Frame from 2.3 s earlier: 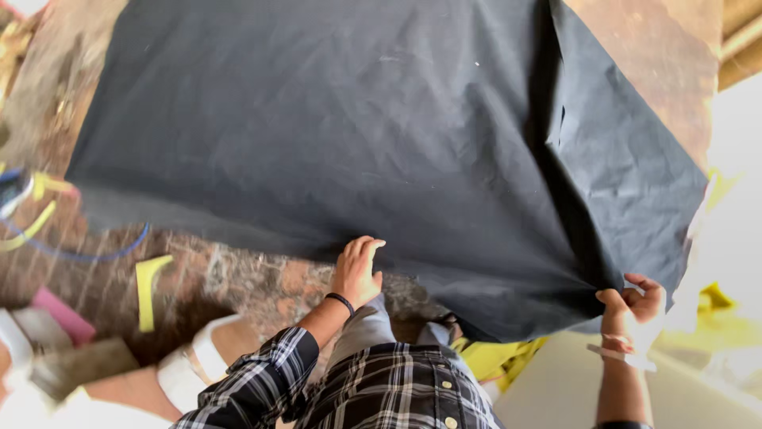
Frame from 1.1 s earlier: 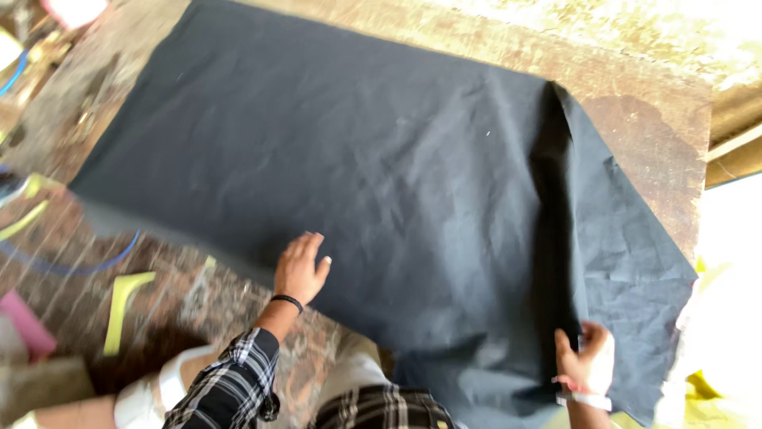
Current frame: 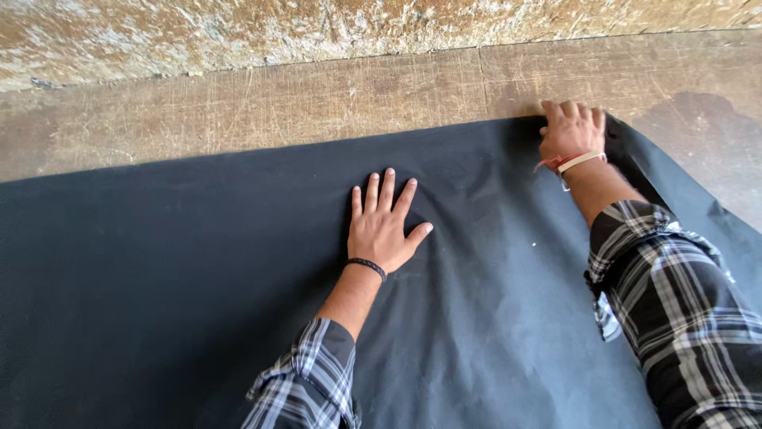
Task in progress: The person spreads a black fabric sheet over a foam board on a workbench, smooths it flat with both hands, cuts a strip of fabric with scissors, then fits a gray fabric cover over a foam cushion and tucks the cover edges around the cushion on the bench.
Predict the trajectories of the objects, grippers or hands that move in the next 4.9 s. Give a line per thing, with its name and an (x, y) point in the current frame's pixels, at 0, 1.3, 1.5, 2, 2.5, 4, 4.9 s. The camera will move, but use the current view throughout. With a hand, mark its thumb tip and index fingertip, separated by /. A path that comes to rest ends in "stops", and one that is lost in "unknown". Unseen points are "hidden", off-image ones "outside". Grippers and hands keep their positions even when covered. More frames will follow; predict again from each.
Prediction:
large black fabric sheet: (393, 304) (376, 272) stops
left hand: (429, 225)/(411, 178) (357, 211)/(345, 174) (346, 282)/(327, 240) outside/(364, 394) outside (114, 358)/(87, 316) (84, 197)/(58, 170)
right hand: (539, 125)/(540, 98) (375, 264)/(396, 206) (429, 254)/(474, 210) outside/(459, 398) outside (143, 305)/(147, 259) (91, 221)/(92, 179)

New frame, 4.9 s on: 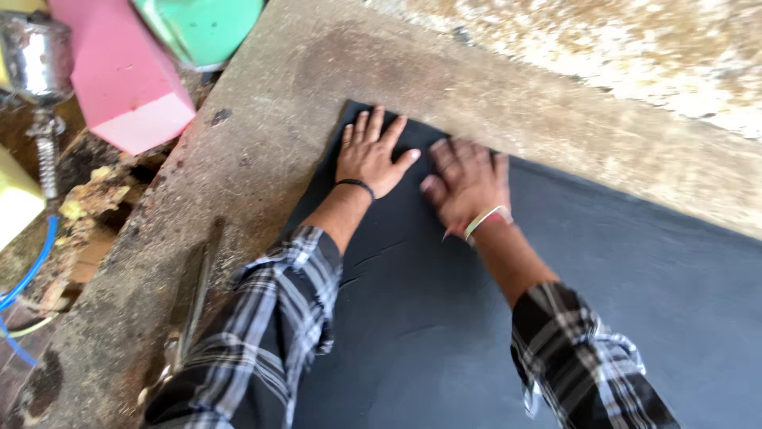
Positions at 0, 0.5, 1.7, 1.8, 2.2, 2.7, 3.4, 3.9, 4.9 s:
left hand: (414, 153)/(401, 114) (445, 185)/(417, 138) outside outside outside outside (342, 413)/(312, 366) (391, 232)/(379, 184) (436, 196)/(412, 152)
right hand: (423, 185)/(440, 143) (611, 245)/(657, 217) outside outside outside outside (378, 393)/(400, 333) (386, 193)/(411, 154) (675, 261)/(731, 233)

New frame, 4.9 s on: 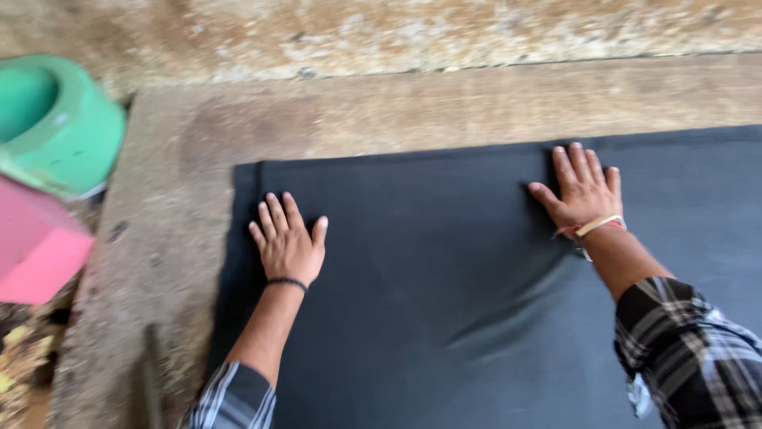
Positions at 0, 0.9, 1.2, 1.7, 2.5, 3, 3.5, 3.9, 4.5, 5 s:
left hand: (325, 219)/(287, 192) (702, 254)/(675, 195) (701, 282)/(672, 228) outside outside outside (357, 360)/(337, 315) (347, 259)/(341, 221) (345, 209)/(336, 175) (532, 255)/(511, 209)
right hand: (529, 185)/(558, 144) (718, 225)/outside outside outside outside outside/(384, 417) (357, 344)/(383, 293) (350, 254)/(370, 210) (403, 229)/(423, 187) (531, 221)/(549, 177)

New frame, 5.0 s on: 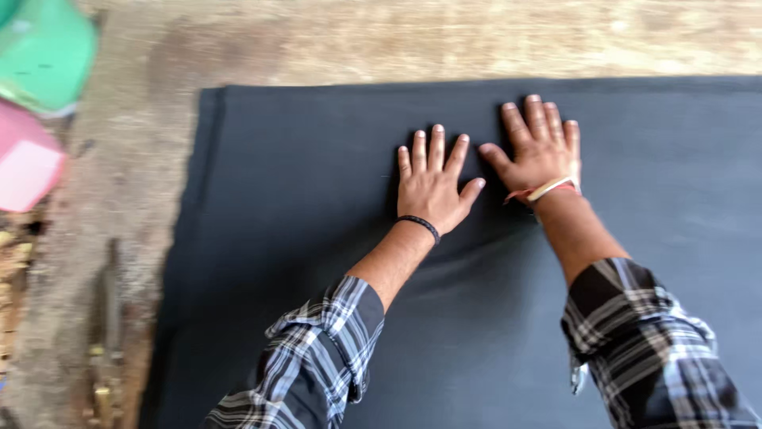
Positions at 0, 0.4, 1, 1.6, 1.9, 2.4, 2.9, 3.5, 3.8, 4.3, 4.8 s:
large metal scissors: (105, 340) (105, 340) (105, 340) (105, 340) (105, 340) (105, 340) (105, 340) (105, 340) (105, 340) (105, 340) (124, 357)
left hand: (481, 185)/(464, 136) (530, 201)/(518, 151) (403, 288)/(387, 240) (351, 356)/(327, 311) outside/(418, 386) outside (519, 330)/(498, 276) (525, 189)/(508, 136) (363, 196)/(333, 160) outside/(324, 394) (180, 416)/(176, 390)
right hand: (485, 151)/(510, 105) (613, 153)/(646, 110) (604, 300)/(630, 261) (546, 399)/(564, 344) outside/(483, 397) outside (596, 362)/(631, 309) (581, 164)/(625, 125) (580, 172)/(620, 136) outside/(361, 390) outside

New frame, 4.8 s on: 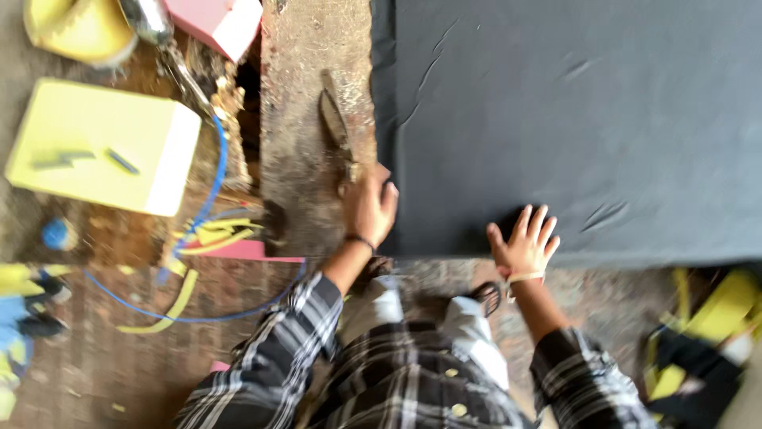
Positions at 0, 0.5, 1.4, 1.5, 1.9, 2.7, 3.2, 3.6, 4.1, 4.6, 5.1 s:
large black fabric sheet: (571, 125) (571, 125) (577, 165) (574, 160) (570, 157) (591, 149) (582, 104) stops
large metal scissors: (343, 149) (368, 194) (424, 322) (415, 322) (400, 304) (416, 246) (415, 154) (408, 141) (403, 113) (398, 9) (407, 38)
narrow black fabric strip: hidden hidden hidden hidden hidden (402, 165) (400, 123) (390, 121) (384, 119) (374, 113) (333, 113)
left hand: (395, 184)/(387, 169) (377, 190)/(381, 192) (406, 250)/(405, 256) (403, 241)/(399, 249) (402, 238)/(397, 250) (396, 256)/(391, 252) (379, 265)/(374, 260) (389, 143)/(374, 136) (386, 121)/(373, 133) (373, 127)/(360, 135) (325, 120)/(322, 136)
right hand: (490, 225)/(524, 204) (434, 268)/(427, 262) (419, 357)/(421, 371) (411, 362)/(417, 373) (386, 339)/(389, 346) (411, 271)/(418, 292) (408, 173)/(414, 198) (400, 165)/(406, 187) (396, 139)/(402, 163) (390, 22)/(395, 50) (401, 70)/(413, 97)

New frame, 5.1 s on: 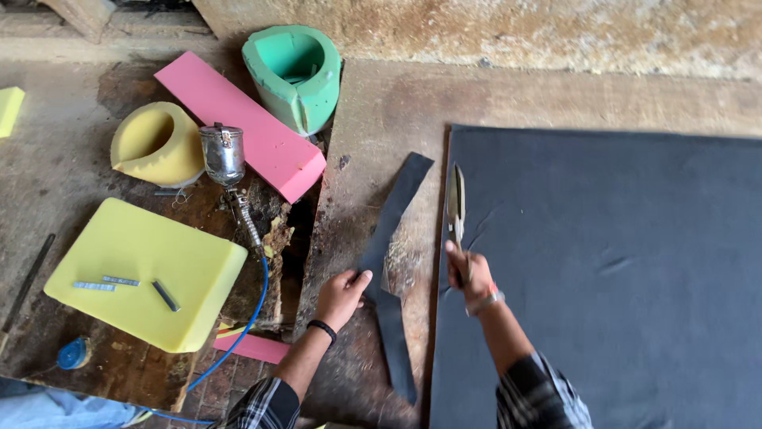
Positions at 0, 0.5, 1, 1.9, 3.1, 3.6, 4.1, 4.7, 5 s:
large metal scissors: (458, 220) outside outside outside outside outside outside outside outside
narrow black fabric strip: (376, 268) (419, 351) outside outside hidden hidden hidden hidden hidden
left hand: (368, 275)/(362, 287) (407, 382)/(432, 371) outside outside outside outside outside outside outside
right hand: (448, 244)/(456, 268) outside outside outside outside outside outside outside outside

